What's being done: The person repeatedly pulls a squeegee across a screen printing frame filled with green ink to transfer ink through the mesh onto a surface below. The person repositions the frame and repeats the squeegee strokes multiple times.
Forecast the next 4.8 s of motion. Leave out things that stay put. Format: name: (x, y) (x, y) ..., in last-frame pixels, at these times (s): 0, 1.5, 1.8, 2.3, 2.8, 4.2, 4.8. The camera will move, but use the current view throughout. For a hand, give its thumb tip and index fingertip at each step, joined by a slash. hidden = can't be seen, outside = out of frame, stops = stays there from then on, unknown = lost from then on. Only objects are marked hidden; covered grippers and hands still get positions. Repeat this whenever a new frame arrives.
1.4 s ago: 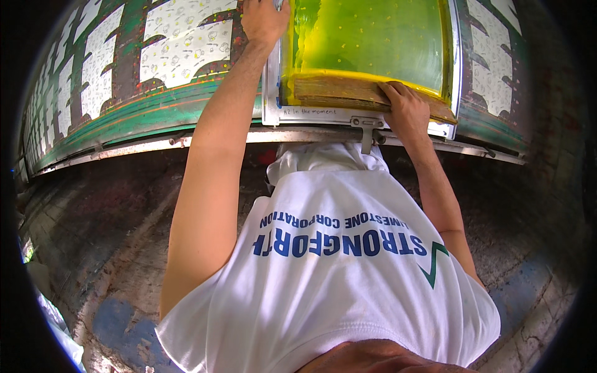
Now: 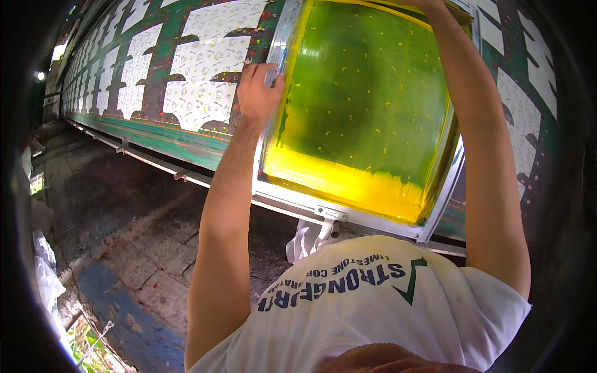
metal screen printing frame with green mesh: (364, 103) (378, 89) (373, 88) (378, 98) (380, 105) (500, 156) (492, 150)
wooden squeegee: (415, 5) (350, 200) (344, 203) (348, 206) stops
left hand: (280, 75)/(273, 67) (285, 67)/(277, 57) (277, 67)/(270, 60) (274, 68)/(267, 59) (272, 66)/(264, 57) (443, 120)/(443, 105) (449, 123)/(448, 108)
right hand: outside (357, 223)/(356, 195) (386, 219)/(392, 194) (433, 182)/(454, 171) (440, 188)/(461, 175) (511, 215)/(522, 207) (487, 239)/(499, 220)

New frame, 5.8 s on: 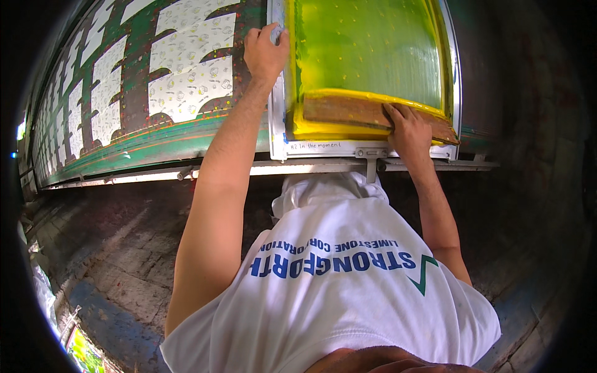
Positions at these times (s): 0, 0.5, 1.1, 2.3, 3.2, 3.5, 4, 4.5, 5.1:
metal screen printing frame with green mesh: (368, 45) (363, 40) (360, 42) (368, 48) (364, 44) (358, 41) (372, 44) (380, 41) (484, 71)
wooden squeegee: (381, 115) outside outside (379, 112) (380, 148) (390, 148) stops
left hand: (283, 32)/(275, 24) (272, 36)/(272, 30) (267, 38)/(268, 31) (276, 29)/(275, 24) (275, 35)/(264, 27) (269, 36)/(260, 28) (269, 39)/(257, 31) (267, 41)/(255, 33) (422, 33)/(411, 17)
right hand: (394, 123)/(388, 104) (375, 4)/outside outside (396, 114)/(384, 103) (389, 166)/(380, 138) (447, 124)/(448, 126) (437, 115)/(446, 104) (450, 118)/(459, 104) (509, 131)/(515, 124)

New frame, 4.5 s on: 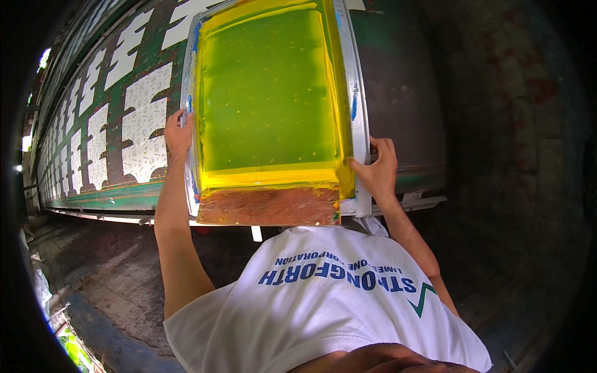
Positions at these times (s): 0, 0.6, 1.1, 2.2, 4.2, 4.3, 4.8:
metal screen printing frame with green mesh: (271, 98) (409, 90) (453, 94) outside outside outside outside
left hand: (191, 114)/(183, 108) (319, 73)/(304, 60) (389, 65)/(376, 53) outside outside outside outside
right hand: (355, 159)/(368, 140) (465, 152)/(474, 141) (491, 146)/(496, 139) (444, 13)/(442, 4) outside outside outside

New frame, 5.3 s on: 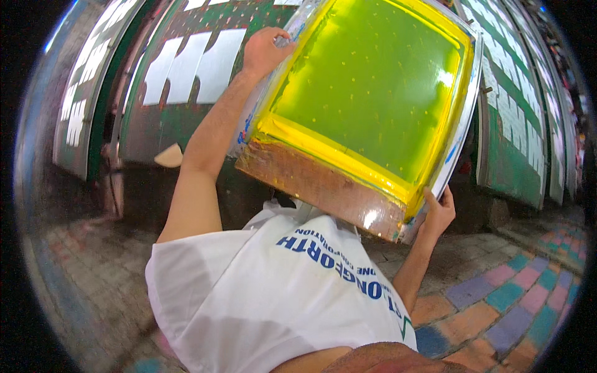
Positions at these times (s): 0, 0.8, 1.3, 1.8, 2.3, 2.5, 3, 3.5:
metal screen printing frame with green mesh: (366, 98) (295, 133) (304, 206) (310, 219) (307, 210) (309, 201) (318, 183) (309, 181)
left hand: (294, 49)/(286, 41) (207, 198)/(197, 203) (267, 307)/(265, 315) (292, 312)/(292, 319) (289, 301)/(291, 310) (281, 288)/(280, 296) (294, 264)/(292, 274) (290, 258)/(283, 267)
right hand: (424, 191)/(440, 182) (400, 127)/(398, 102) (375, 136)/(357, 117) (373, 135)/(353, 117) (370, 128)/(351, 109) (370, 121)/(354, 101) (375, 107)/(360, 88) (369, 108)/(355, 86)

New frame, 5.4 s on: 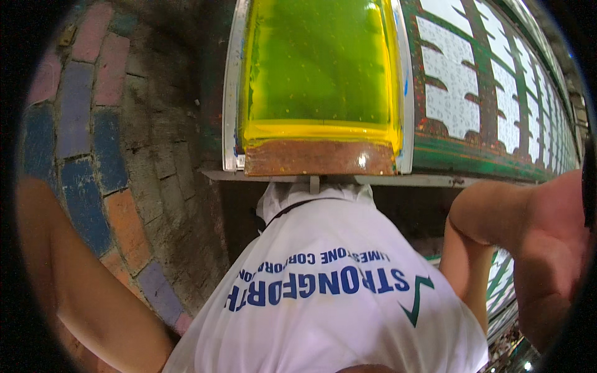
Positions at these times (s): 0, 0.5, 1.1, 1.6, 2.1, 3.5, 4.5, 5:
wooden squeegee: (319, 159) (319, 159) (319, 159) (316, 160) (320, 143) (323, 145) (324, 140) (328, 140)
left hand: (171, 172)/(166, 146) (245, 37)/(245, 34) (125, 12)/outside (237, 50)/(236, 40) (234, 69)/(230, 52) (235, 67)/(220, 55) (240, 65)/(231, 54) (242, 64)/(236, 52)

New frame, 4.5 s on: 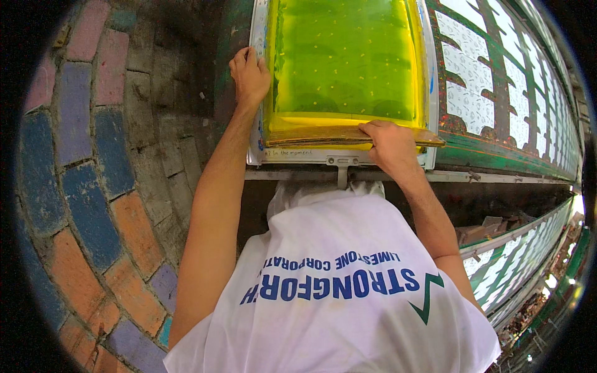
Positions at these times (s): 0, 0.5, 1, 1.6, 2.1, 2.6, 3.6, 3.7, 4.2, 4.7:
wooden squeegee: (353, 137) (356, 136) (353, 53) outside outside (353, 8) (357, 140) (355, 142) (347, 159) (348, 161)
left hand: (262, 59)/(251, 48) (265, 59)/(257, 46) (262, 68)/(262, 48) (251, 75)/(256, 56) (251, 76)/(257, 57) (254, 71)/(259, 52) (264, 60)/(263, 45) (264, 61)/(263, 45) (250, 63)/(246, 51) (246, 64)/(238, 53)
right hand: (375, 144)/(364, 128) (373, 144)/(364, 127) (366, 62)/(359, 51) outside outside (364, 13)/(364, 9) (378, 146)/(366, 131) (376, 153)/(363, 138) (387, 157)/(388, 130) (412, 118)/(426, 104)

